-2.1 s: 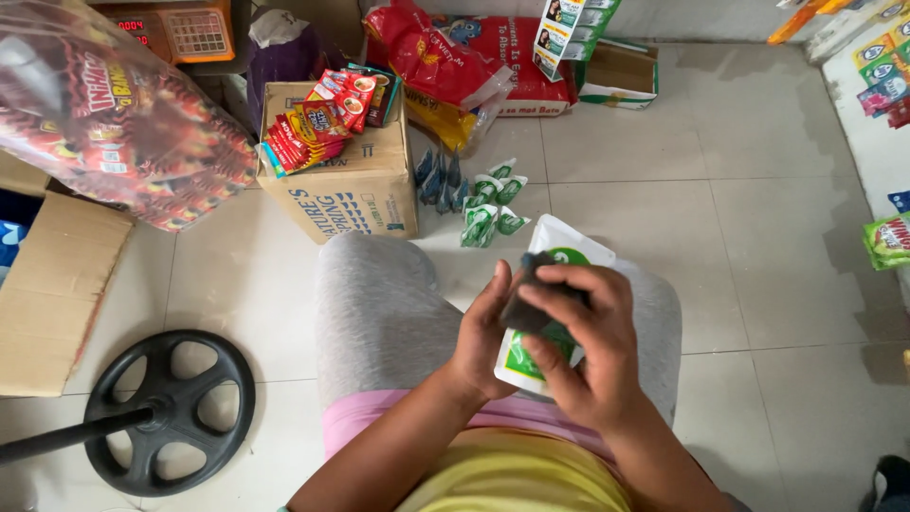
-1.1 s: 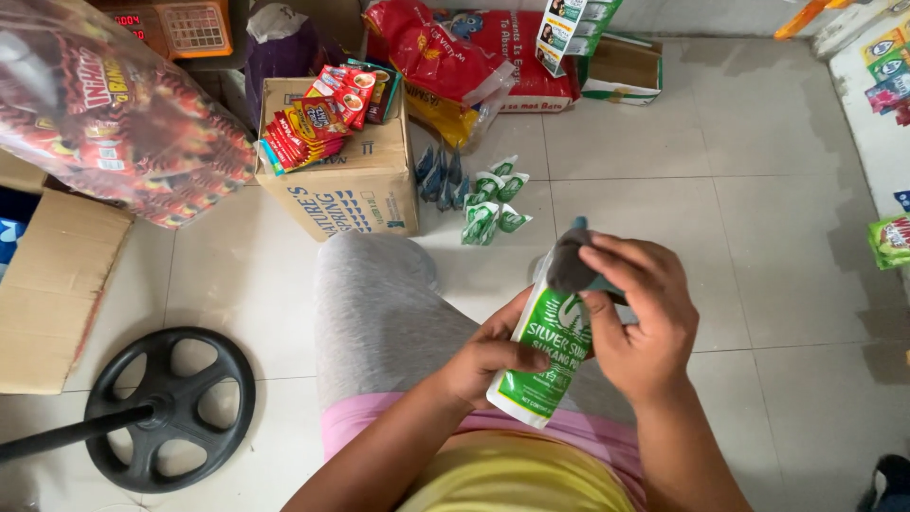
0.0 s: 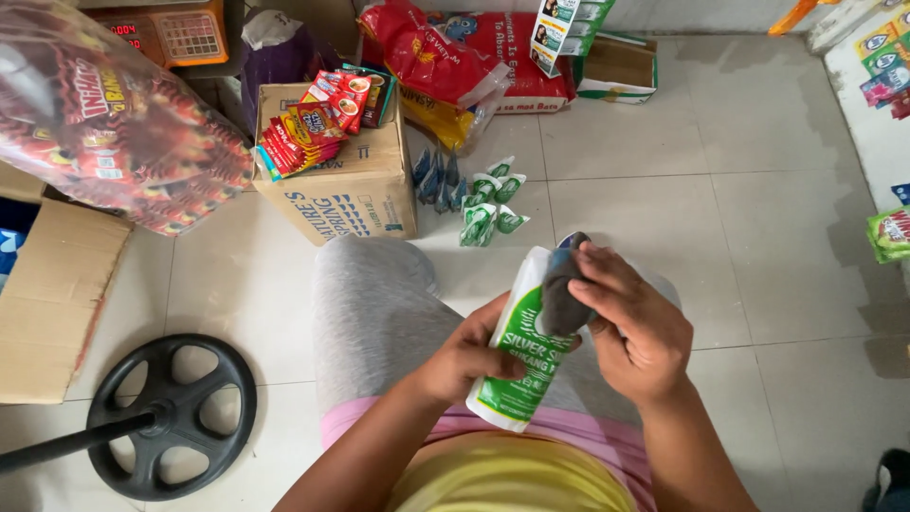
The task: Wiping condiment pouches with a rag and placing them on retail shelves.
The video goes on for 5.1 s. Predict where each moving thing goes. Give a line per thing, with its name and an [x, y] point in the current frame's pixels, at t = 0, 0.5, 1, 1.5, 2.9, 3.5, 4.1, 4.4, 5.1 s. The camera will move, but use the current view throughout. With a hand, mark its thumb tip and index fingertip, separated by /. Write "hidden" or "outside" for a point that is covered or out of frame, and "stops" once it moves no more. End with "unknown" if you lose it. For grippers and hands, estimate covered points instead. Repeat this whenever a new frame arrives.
green and white Silver Swan vinegar pouch: [529, 341] [522, 344] [537, 358] [539, 373] [526, 348] [523, 350] [529, 346] [532, 355] [533, 376]
gray and blue rag: [566, 287] [591, 273] [555, 306] [533, 322] [582, 282] [572, 284] [574, 334] [563, 306] [536, 317]
left hand: [512, 377]/[558, 295] [498, 377]/[550, 298] [522, 392]/[567, 321] [529, 395]/[563, 329] [508, 383]/[556, 298] [501, 381]/[548, 305] [512, 378]/[550, 303] [517, 384]/[557, 302] [524, 392]/[554, 348]
right hand: [588, 299]/[577, 280] [612, 286]/[605, 263] [588, 311]/[569, 295] [559, 327]/[545, 313] [597, 296]/[591, 275] [594, 293]/[584, 272] [588, 337]/[590, 303] [572, 302]/[589, 262] [551, 336]/[547, 293]

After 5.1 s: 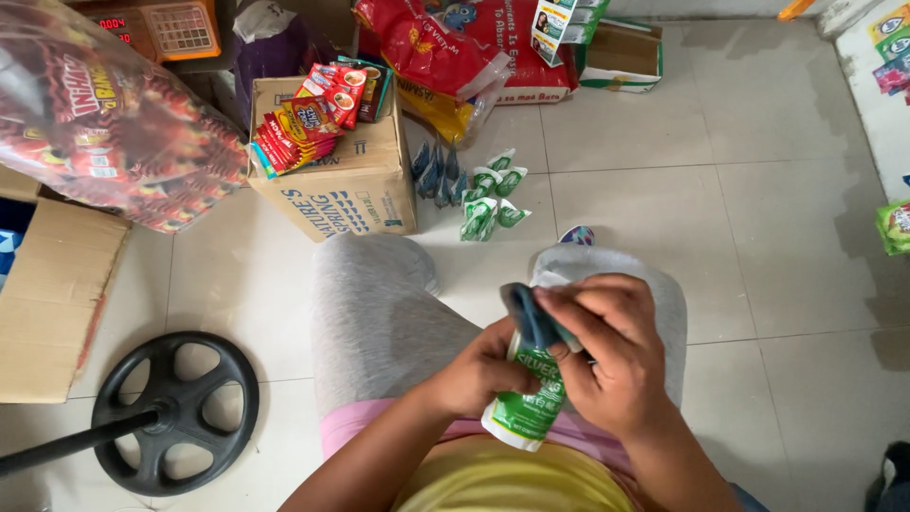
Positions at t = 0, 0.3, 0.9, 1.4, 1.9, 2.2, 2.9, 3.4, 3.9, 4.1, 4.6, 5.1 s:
green and white Silver Swan vinegar pouch: [533, 374] [522, 352] [527, 365] [528, 380] [535, 388] [523, 354] [528, 371] [525, 364] [518, 358] [528, 367] [512, 355] [521, 362]
gray and blue rag: [535, 316] [558, 308] [543, 318] [526, 330] [521, 327] [566, 302] [537, 308] [558, 315] [568, 318] [555, 322] [564, 315] [557, 324]
left hand: [524, 390]/[555, 346] [507, 381]/[547, 313] [515, 391]/[553, 331] [525, 396]/[552, 351] [534, 398]/[561, 351] [511, 382]/[551, 309] [527, 390]/[557, 341] [519, 390]/[557, 329] [502, 384]/[549, 310] [518, 393]/[555, 333] [499, 382]/[543, 308] [512, 390]/[550, 319]
right hand: [550, 334]/[545, 292] [574, 318]/[572, 283] [573, 328]/[554, 301] [559, 339]/[537, 311] [542, 344]/[532, 309] [579, 318]/[574, 288] [553, 328]/[546, 295] [563, 327]/[567, 298] [585, 330]/[579, 304] [574, 337]/[566, 307] [576, 325]/[573, 296] [572, 331]/[569, 306]

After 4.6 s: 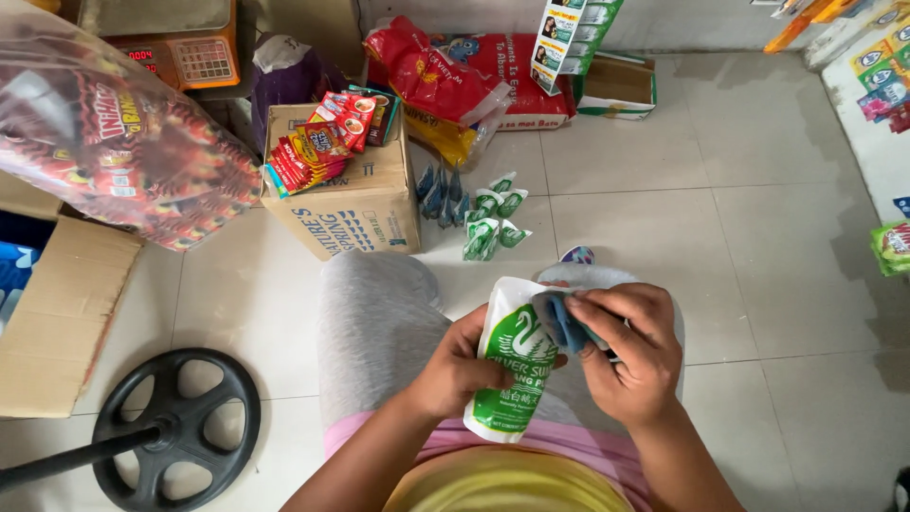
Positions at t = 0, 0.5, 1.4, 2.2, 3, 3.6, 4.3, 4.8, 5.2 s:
green and white Silver Swan vinegar pouch: [515, 361] [523, 369] [527, 374] [533, 385] [528, 368] [525, 376] [531, 397] [532, 398] [519, 363]
gray and blue rag: [564, 321] [558, 330] [545, 327] [551, 322] [569, 315] [550, 319] [518, 332] [523, 330] [559, 315]
left hand: [503, 388]/[544, 315] [515, 397]/[551, 326] [522, 397]/[552, 332] [528, 403]/[567, 340] [514, 393]/[565, 320] [520, 395]/[554, 340] [527, 402]/[551, 363] [528, 403]/[555, 352] [508, 387]/[547, 321]
right hand: [576, 331]/[573, 302] [573, 337]/[569, 311] [553, 342]/[553, 311] [564, 335]/[560, 311] [576, 334]/[574, 301] [559, 344]/[554, 309] [535, 352]/[537, 315] [544, 346]/[542, 315] [577, 333]/[574, 300]

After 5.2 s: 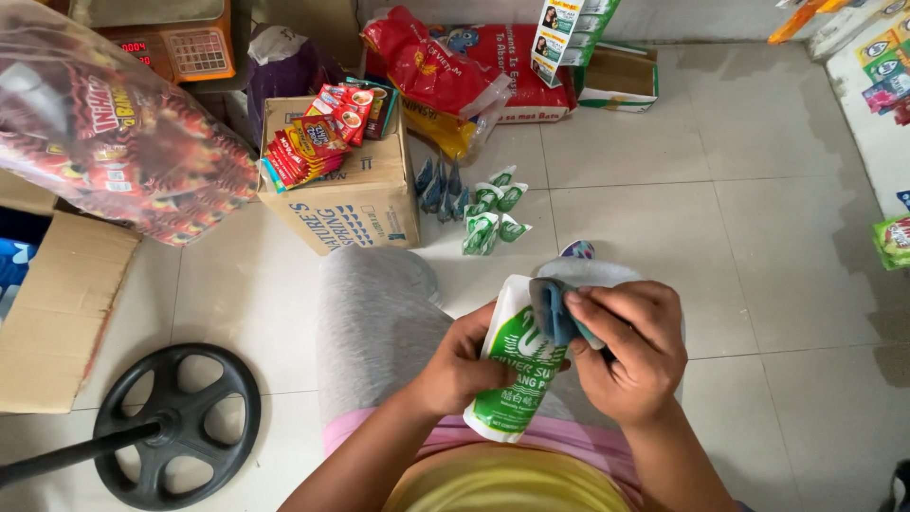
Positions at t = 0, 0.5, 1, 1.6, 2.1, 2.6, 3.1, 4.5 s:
green and white Silver Swan vinegar pouch: [518, 360] [517, 353] [511, 355] [519, 361] [516, 363] [522, 372] [533, 390] [519, 332]
gray and blue rag: [557, 311] [551, 325] [560, 323] [562, 322] [552, 322] [550, 327] [540, 333] [539, 350]
left hand: [506, 384]/[546, 318] [504, 374]/[538, 312] [500, 379]/[539, 309] [506, 384]/[553, 304] [504, 389]/[550, 295] [509, 390]/[551, 320] [530, 400]/[562, 351] [481, 278]/[530, 256]
right hand: [576, 330]/[573, 297] [568, 338]/[564, 306] [567, 330]/[575, 304] [569, 331]/[575, 306] [565, 335]/[566, 310] [558, 337]/[563, 312] [555, 349]/[558, 321] [555, 353]/[550, 328]

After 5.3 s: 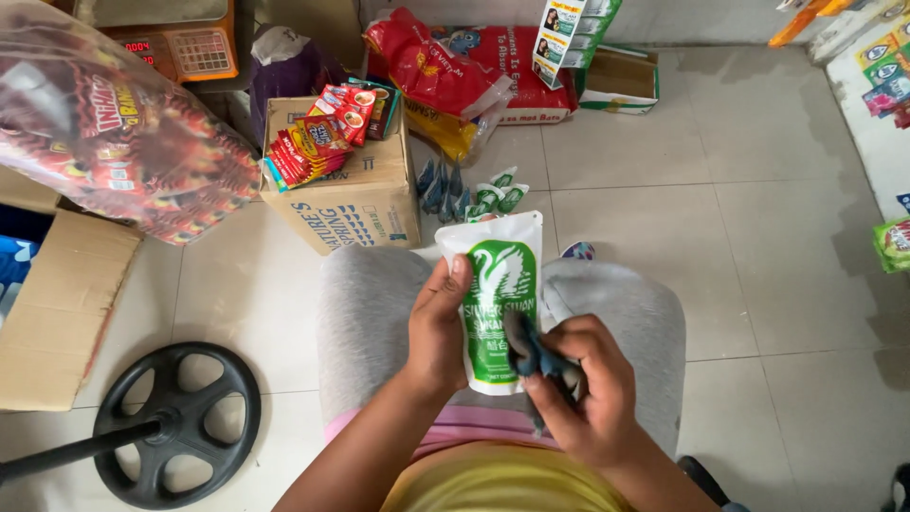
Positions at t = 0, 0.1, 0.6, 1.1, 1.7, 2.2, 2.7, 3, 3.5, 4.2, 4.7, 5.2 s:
green and white Silver Swan vinegar pouch: [496, 303] [489, 301] [491, 318] [523, 282] [510, 279] [506, 272] [531, 300] [536, 286] [538, 285] [546, 292] [525, 337] [498, 312]
gray and blue rag: [539, 361] [546, 379] [545, 317] [571, 310] [654, 295] [532, 377] [572, 311] [530, 381] [521, 380] [599, 284] [572, 308] [545, 341]
left hand: [459, 259]/[492, 232] [450, 255]/[488, 231] [460, 281]/[485, 248] [525, 299]/[509, 262] [489, 270]/[501, 249] [481, 261]/[503, 252] [511, 275]/[534, 271] [509, 264]/[534, 265] [503, 254]/[535, 260] [560, 334]/[548, 271] [490, 276]/[547, 286] [456, 257]/[508, 272]
right hand: [533, 370]/[549, 346] [539, 392]/[552, 368] [530, 362]/[530, 296] [524, 341]/[549, 287] [640, 304]/[642, 284] [552, 378]/[535, 343] [578, 316]/[564, 295] [531, 384]/[523, 367] [535, 371]/[522, 364] [582, 298]/[585, 259] [539, 328]/[554, 283] [543, 359]/[548, 321]

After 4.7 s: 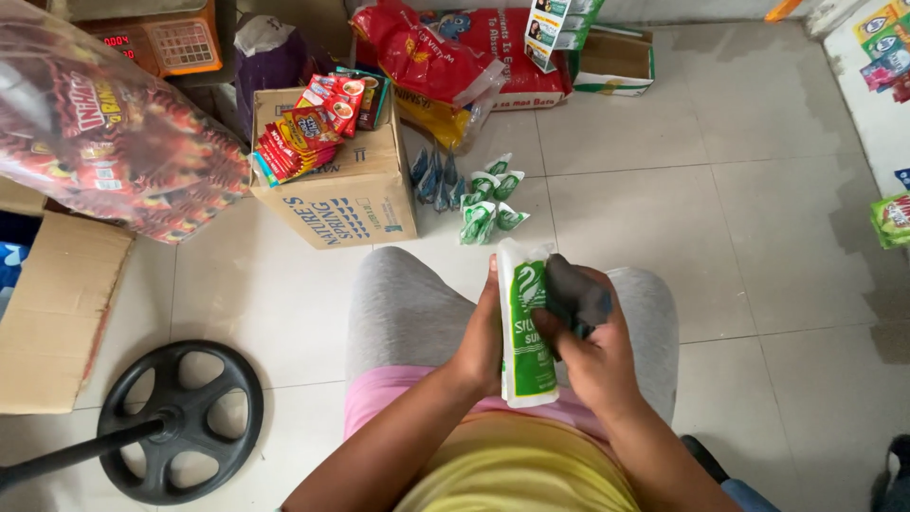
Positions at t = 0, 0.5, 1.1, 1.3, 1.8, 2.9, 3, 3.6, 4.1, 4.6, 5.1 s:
green and white Silver Swan vinegar pouch: [526, 324] [499, 299] [524, 312] [525, 309] [507, 291] [525, 307] [499, 288] [507, 296] [522, 340] [526, 353] [502, 296]
gray and blue rag: [574, 294] [547, 328] [537, 287] [551, 282] [501, 390] [519, 351] [497, 395] [512, 387] [521, 345] [556, 301] [523, 361]
left hand: [491, 262]/[549, 273] [457, 243]/[510, 259] [482, 244]/[537, 263] [484, 241]/[537, 258] [469, 229]/[515, 256] [494, 252]/[536, 278] [470, 242]/[516, 266] [470, 239]/[555, 236] [503, 264]/[583, 287] [521, 274]/[569, 298] [466, 228]/[508, 249]
right hand: [541, 315]/[556, 270] [544, 346]/[550, 308] [540, 290]/[553, 263] [560, 281]/[555, 253] [523, 392]/[497, 371] [516, 358]/[520, 325] [512, 394]/[496, 366] [517, 389]/[506, 352] [527, 350]/[517, 318] [558, 314]/[549, 280] [489, 388]/[521, 318]

